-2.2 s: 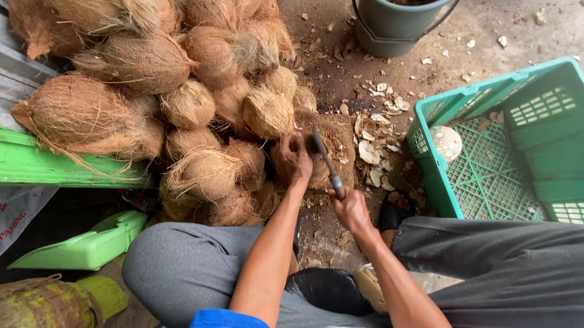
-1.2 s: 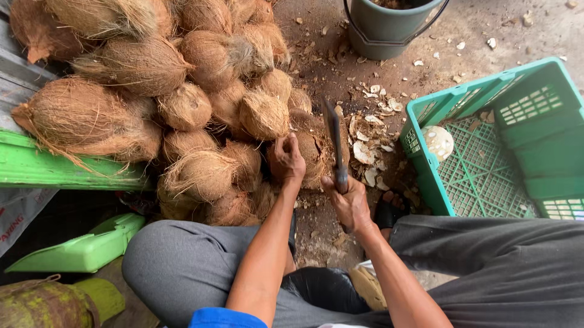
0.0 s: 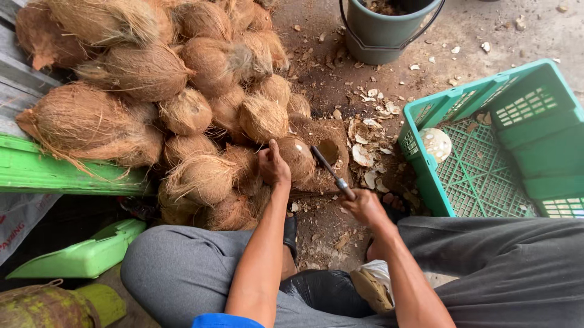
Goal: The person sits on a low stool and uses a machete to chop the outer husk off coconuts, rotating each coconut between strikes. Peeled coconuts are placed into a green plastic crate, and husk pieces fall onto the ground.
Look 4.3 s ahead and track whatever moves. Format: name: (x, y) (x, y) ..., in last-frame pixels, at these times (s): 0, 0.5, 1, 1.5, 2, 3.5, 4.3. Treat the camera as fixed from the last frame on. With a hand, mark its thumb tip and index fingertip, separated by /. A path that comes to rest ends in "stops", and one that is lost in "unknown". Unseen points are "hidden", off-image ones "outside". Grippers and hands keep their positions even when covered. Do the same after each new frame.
machete with wooden handle: (340, 182) (355, 158) (356, 153) (359, 165) (330, 174) (337, 178) (360, 160)
left hand: (269, 139)/(273, 151) (299, 154)/(271, 143) (291, 136)/(289, 138) (290, 133)/(291, 141) (289, 131)/(288, 139) (296, 142)/(289, 143) (299, 134)/(294, 142)
right hand: (342, 202)/(343, 204) (347, 175)/(352, 179) (341, 176)/(346, 178) (337, 179)/(339, 188) (323, 190)/(326, 198) (330, 191)/(336, 204) (343, 176)/(345, 182)

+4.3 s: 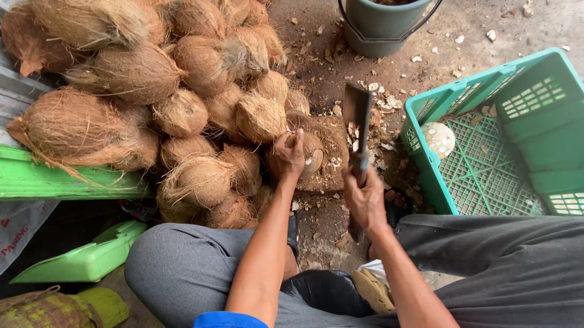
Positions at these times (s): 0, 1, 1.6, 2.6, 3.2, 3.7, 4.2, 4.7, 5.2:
machete with wooden handle: (360, 157) (338, 167) (337, 167) (343, 172) (338, 170) (335, 176) (335, 176) (333, 180) (341, 171)
right hand: (344, 173)/(345, 179) (328, 185)/(334, 194) (328, 184)/(329, 190) (331, 182)/(337, 195) (327, 181)/(332, 197) (330, 186)/(330, 194) (328, 195)/(332, 203) (323, 194)/(328, 207) (331, 187)/(335, 199)

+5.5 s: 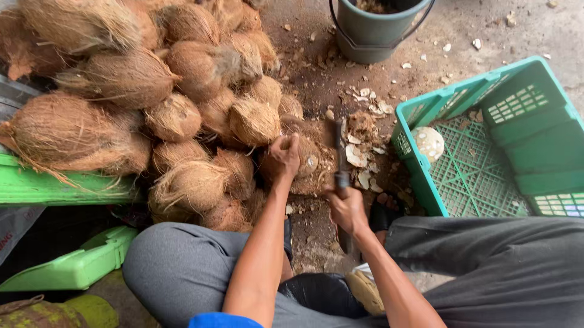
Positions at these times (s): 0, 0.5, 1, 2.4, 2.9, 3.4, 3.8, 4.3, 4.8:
machete with wooden handle: (341, 173) (328, 177) (330, 174) (334, 180) (330, 181) (349, 158) (346, 165) (351, 167) (329, 177)
left hand: (295, 130)/(293, 140) (292, 132)/(290, 144) (292, 132)/(286, 135) (293, 137)/(284, 142) (293, 140)/(285, 142) (294, 140)/(278, 140) (293, 137)/(288, 144) (293, 138)/(286, 143) (292, 136)/(281, 137)
right hand: (328, 187)/(333, 200) (318, 192)/(326, 206) (322, 184)/(326, 199) (326, 196)/(325, 204) (323, 195)/(333, 206) (337, 178)/(343, 186) (331, 183)/(336, 196) (331, 179)/(331, 192) (324, 192)/(319, 195)

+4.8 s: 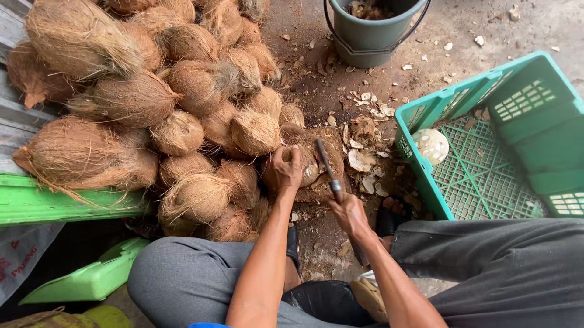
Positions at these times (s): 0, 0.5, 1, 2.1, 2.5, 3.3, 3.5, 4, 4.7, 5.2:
machete with wooden handle: (334, 182) (331, 186) (334, 188) (338, 179) (335, 185) (336, 183) (349, 177) (331, 186) (329, 190) (343, 177)
left hand: (295, 144)/(285, 144) (295, 146)/(287, 149) (298, 148)/(291, 148) (300, 151)/(277, 152) (298, 151)/(284, 153) (294, 143)/(290, 154) (292, 145)/(290, 156) (289, 148)/(288, 157) (282, 151)/(272, 155) (290, 148)/(285, 154)
right hand: (330, 198)/(325, 201) (324, 199)/(332, 212) (325, 204)/(334, 217) (330, 195)/(332, 204) (333, 201)/(334, 205) (327, 198)/(331, 209) (329, 189)/(334, 204) (325, 200)/(323, 208) (322, 207)/(331, 216) (333, 196)/(334, 205)

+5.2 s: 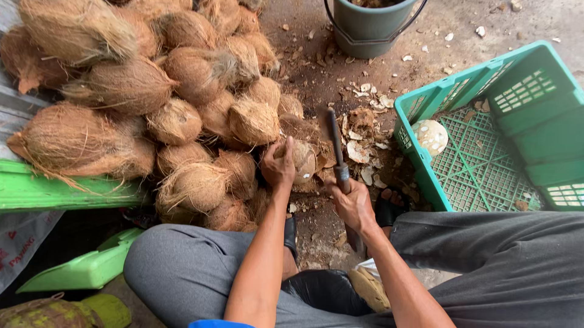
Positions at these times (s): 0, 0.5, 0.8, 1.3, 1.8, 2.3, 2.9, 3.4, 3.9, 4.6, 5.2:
machete with wooden handle: (341, 169) (343, 173) (338, 172) (331, 174) (332, 173) (331, 176) (331, 177) (347, 167) (336, 178) (329, 186) (340, 165)
left hand: (289, 139)/(283, 146) (285, 140)/(283, 147) (288, 140)/(285, 147) (304, 146)/(281, 141) (284, 141)/(277, 151) (295, 145)/(283, 148) (297, 151)/(284, 148) (296, 153)/(284, 147) (294, 153)/(281, 148) (278, 145)/(262, 158) (282, 140)/(275, 144)
right hand: (331, 187)/(332, 197) (324, 185)/(329, 201) (326, 186)/(329, 199) (321, 190)/(326, 194) (326, 186)/(334, 190) (327, 193)/(323, 194) (328, 190)/(328, 193) (330, 185)/(335, 194) (330, 193)/(330, 196) (325, 204)/(330, 208) (327, 180)/(334, 194)

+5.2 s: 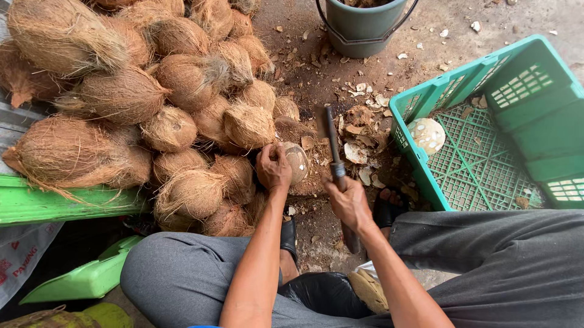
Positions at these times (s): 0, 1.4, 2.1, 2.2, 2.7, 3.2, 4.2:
machete with wooden handle: (338, 167) (326, 174) (331, 174) (335, 170) (335, 172) stops
left hand: (279, 143)/(273, 146) (287, 145)/(280, 147) (288, 146)/(282, 147) (288, 147)/(282, 148) (289, 146)/(281, 146) (266, 155)/(265, 154) (283, 153)/(278, 152)
right hand: (325, 182)/(333, 195) (322, 197)/(324, 202) (327, 193)/(324, 197) (324, 187)/(327, 197) (323, 184)/(326, 191) (325, 194)/(330, 201) (322, 190)/(327, 201)

